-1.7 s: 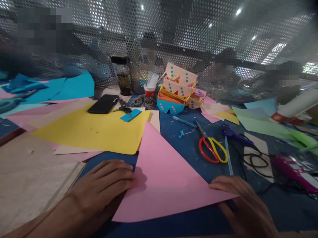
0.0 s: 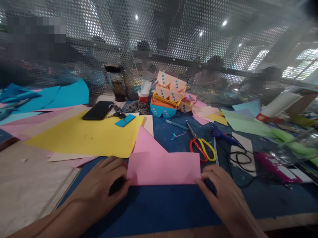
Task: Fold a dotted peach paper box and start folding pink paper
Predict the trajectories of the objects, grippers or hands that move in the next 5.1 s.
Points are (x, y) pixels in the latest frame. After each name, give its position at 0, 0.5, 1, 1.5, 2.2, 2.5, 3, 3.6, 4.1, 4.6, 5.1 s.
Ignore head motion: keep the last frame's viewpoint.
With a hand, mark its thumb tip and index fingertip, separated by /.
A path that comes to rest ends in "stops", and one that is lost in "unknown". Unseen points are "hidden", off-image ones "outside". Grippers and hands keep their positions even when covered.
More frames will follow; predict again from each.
left hand: (130, 177)/(125, 183) (128, 178)/(123, 184) (128, 177)/(123, 183) (129, 176)/(132, 175) (131, 183)/(142, 178) (135, 200)/(146, 180) (136, 211)/(150, 182) (139, 212)/(151, 183) (138, 213)/(153, 186) (140, 212)/(154, 186) (155, 218)/(163, 189)

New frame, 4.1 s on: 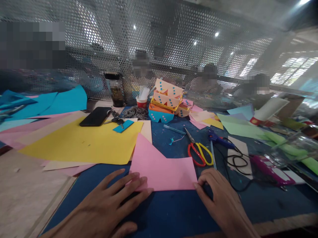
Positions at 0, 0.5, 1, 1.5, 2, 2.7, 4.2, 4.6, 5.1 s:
left hand: (137, 223)/(153, 192) (139, 222)/(153, 193) (154, 227)/(162, 196) (153, 232)/(161, 197) outside/(159, 198) (151, 232)/(161, 197) (156, 211)/(163, 195) (159, 209)/(163, 197) (149, 208)/(158, 197)
right hand: (198, 182)/(201, 187) (199, 181)/(200, 184) (198, 182)/(197, 184) (172, 187)/(170, 188) (167, 189)/(160, 186) (189, 191)/(178, 180) (191, 186)/(183, 184) stops

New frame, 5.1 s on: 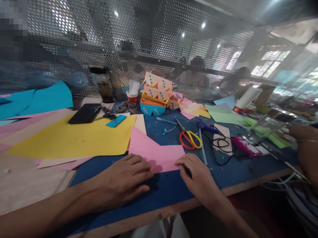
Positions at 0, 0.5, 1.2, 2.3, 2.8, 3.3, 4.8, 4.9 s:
left hand: (148, 186)/(155, 177) (139, 185)/(146, 178) (124, 185)/(133, 179) (119, 183)/(127, 180) (145, 169)/(145, 173) (145, 170)/(147, 171) (148, 169)/(145, 173) (148, 170)/(145, 173)
right hand: (183, 165)/(176, 166) (183, 165)/(176, 166) (184, 165)/(176, 166) (184, 166)/(176, 165) (177, 166)/(173, 166) (158, 170)/(154, 167) (181, 167)/(174, 165) (182, 167)/(175, 165)

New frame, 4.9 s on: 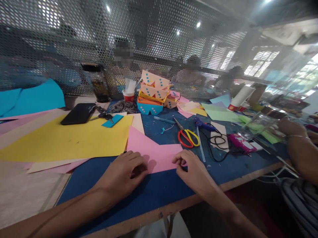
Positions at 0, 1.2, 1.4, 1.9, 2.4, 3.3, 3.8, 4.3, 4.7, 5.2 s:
left hand: (147, 169)/(144, 173) (147, 168)/(142, 174) (150, 167)/(144, 172) (148, 166)/(146, 169) (148, 168)/(145, 168) (134, 172)/(138, 172) (120, 175)/(124, 175) (128, 174)/(138, 174) (137, 177)/(147, 177) (133, 181)/(149, 176)
right hand: (181, 165)/(174, 163) (193, 163)/(185, 158) (192, 161)/(186, 158) (175, 170)/(166, 171) (176, 170)/(167, 170) (176, 171)/(167, 171) (177, 171)/(167, 171) (177, 170)/(167, 172) (159, 168)/(156, 169) (162, 168)/(156, 165)

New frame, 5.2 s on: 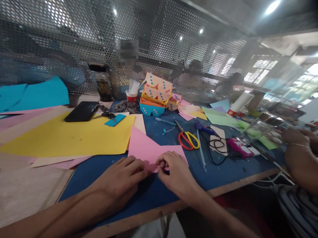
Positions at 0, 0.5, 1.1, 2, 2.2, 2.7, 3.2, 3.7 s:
triangular pink paper sheet: (153, 153) (152, 153) (152, 154) (153, 154) (153, 154) (152, 155) (155, 157) (160, 168)
left hand: (133, 179)/(150, 176) (134, 180)/(150, 176) (135, 177)/(154, 173) (136, 176)/(153, 173) (136, 176)/(153, 174) (134, 176)/(144, 179) (132, 158)/(140, 153) (152, 143)/(159, 137)
right hand: (162, 168)/(157, 166) (165, 169)/(159, 165) (178, 166)/(171, 163) (192, 166)/(182, 160) (193, 165)/(183, 160) (173, 151)/(166, 144) (176, 148)/(172, 149) (199, 158)/(194, 162)

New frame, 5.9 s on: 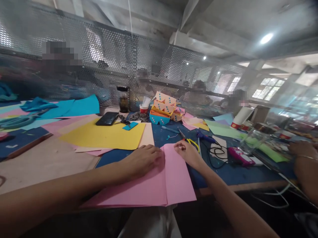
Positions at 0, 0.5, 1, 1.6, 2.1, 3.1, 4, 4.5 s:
left hand: (159, 162)/(164, 158) (165, 157)/(167, 153) (163, 158)/(167, 153) (163, 169)/(167, 151) (163, 170)/(167, 153) (164, 167)/(167, 151) stops

